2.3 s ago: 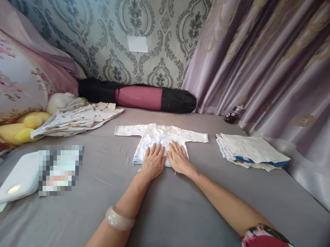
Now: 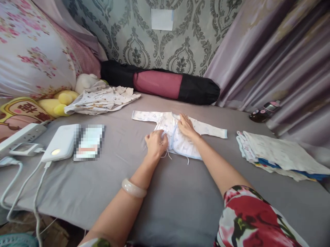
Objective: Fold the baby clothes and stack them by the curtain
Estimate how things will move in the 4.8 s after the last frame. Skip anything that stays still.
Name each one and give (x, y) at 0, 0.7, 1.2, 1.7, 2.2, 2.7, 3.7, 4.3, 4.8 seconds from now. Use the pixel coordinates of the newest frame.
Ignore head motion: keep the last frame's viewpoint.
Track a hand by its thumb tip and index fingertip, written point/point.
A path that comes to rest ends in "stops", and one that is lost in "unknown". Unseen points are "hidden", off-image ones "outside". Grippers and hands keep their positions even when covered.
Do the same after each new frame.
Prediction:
left hand: (165, 135)/(165, 132) (172, 144)/(175, 137) (176, 144)/(176, 139) (179, 147)/(182, 144) (180, 148)/(183, 144) (184, 141)/(183, 143) (198, 132)/(198, 126) (174, 120)/(176, 118) (178, 118)/(178, 116)
right hand: (179, 121)/(179, 114) (191, 152)/(194, 141) (206, 154)/(203, 147) (226, 135)/(229, 137) (221, 127)/(220, 128) (220, 117)/(219, 116) (210, 113)/(211, 115) (193, 116)/(193, 116) unknown

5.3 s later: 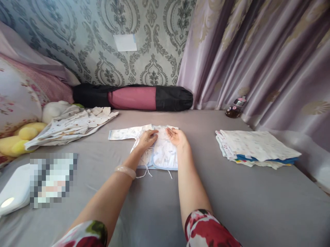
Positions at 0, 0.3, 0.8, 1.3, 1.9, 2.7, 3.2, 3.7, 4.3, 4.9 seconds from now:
left hand: (157, 136)/(158, 132) (156, 135)/(158, 132) (157, 135)/(159, 131) (156, 135)/(156, 132) (154, 134)/(157, 131) (116, 132)/(111, 133) (116, 131)/(112, 130) (127, 112)/(125, 115) (140, 115)/(144, 115) (151, 134)/(150, 129)

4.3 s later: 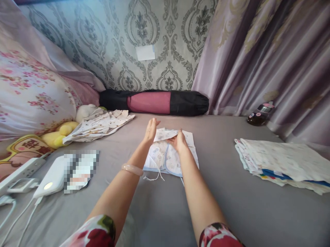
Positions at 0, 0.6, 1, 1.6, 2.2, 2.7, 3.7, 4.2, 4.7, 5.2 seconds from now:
left hand: (155, 119)/(159, 119) (164, 138)/(163, 133) (167, 136)/(167, 131) (167, 138)/(168, 133) (169, 137)/(168, 130) (169, 137)/(167, 131) (169, 137)/(166, 130) (168, 137)/(165, 131) (167, 159)/(166, 148) (167, 165)/(165, 152)
right hand: (180, 129)/(170, 130) (178, 138)/(179, 135) (173, 135)/(172, 130) (170, 136)/(171, 133) (173, 137)/(175, 130) (174, 137)/(178, 130) (174, 137)/(180, 131) (176, 139)/(180, 132) (170, 156)/(170, 146) (170, 163)/(168, 152)

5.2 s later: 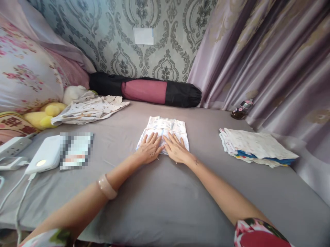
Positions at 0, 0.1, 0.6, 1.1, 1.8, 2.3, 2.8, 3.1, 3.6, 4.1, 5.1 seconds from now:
left hand: (162, 146)/(160, 137) (162, 150)/(160, 139) (159, 150)/(149, 154) (150, 157)/(151, 160) (140, 139)/(139, 135) (145, 142)/(144, 138) (140, 147)/(146, 138) (143, 146)/(153, 141) (140, 153)/(151, 152) (144, 149)/(150, 147) (150, 128)/(151, 129)
right hand: (165, 145)/(163, 136) (166, 149)/(162, 139) (170, 146)/(167, 137) (182, 139)/(180, 133) (190, 140)/(190, 137) (183, 146)/(183, 142) (188, 150)/(182, 146) (187, 152)/(174, 143) (193, 160)/(175, 152) (192, 159)/(175, 150) (185, 135)/(178, 129)

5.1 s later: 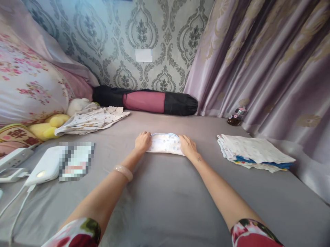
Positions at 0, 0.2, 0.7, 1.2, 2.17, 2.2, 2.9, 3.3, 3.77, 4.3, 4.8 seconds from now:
left hand: (150, 137)/(151, 137) (149, 136)/(149, 136) (149, 133)/(147, 135) (163, 140)/(163, 139) (163, 144)/(163, 138) (163, 144)/(163, 138) (159, 141)/(157, 137) (154, 141)/(152, 136) (151, 141)/(151, 137) (147, 140)/(150, 137) (144, 138)/(148, 137)
right hand: (184, 142)/(177, 137) (184, 140)/(180, 136) (187, 139)/(186, 138) (167, 141)/(165, 136) (167, 144)/(166, 138) (167, 144)/(166, 138) (171, 143)/(171, 137) (176, 143)/(180, 137) (177, 143)/(180, 137) (171, 142)/(170, 137) (160, 141)/(161, 136)

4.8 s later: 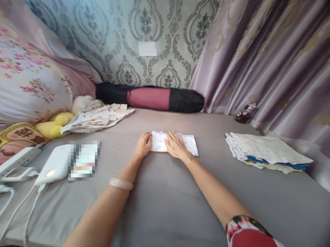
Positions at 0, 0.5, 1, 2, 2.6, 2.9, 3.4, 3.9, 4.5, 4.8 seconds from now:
left hand: (150, 137)/(154, 135) (149, 138)/(153, 135) (148, 136)/(152, 135) (151, 135)/(154, 132) (162, 146)/(163, 140) (168, 140)/(165, 139) (167, 141)/(168, 136) (159, 137)/(160, 133) stops
right hand: (167, 140)/(167, 134) (162, 140)/(164, 134) (158, 142)/(161, 134) (156, 137)/(157, 131) (168, 141)/(165, 138) (180, 140)/(179, 136) (181, 143)/(181, 136) (185, 139)/(181, 136) (185, 142)/(186, 139) (184, 142)/(184, 139)

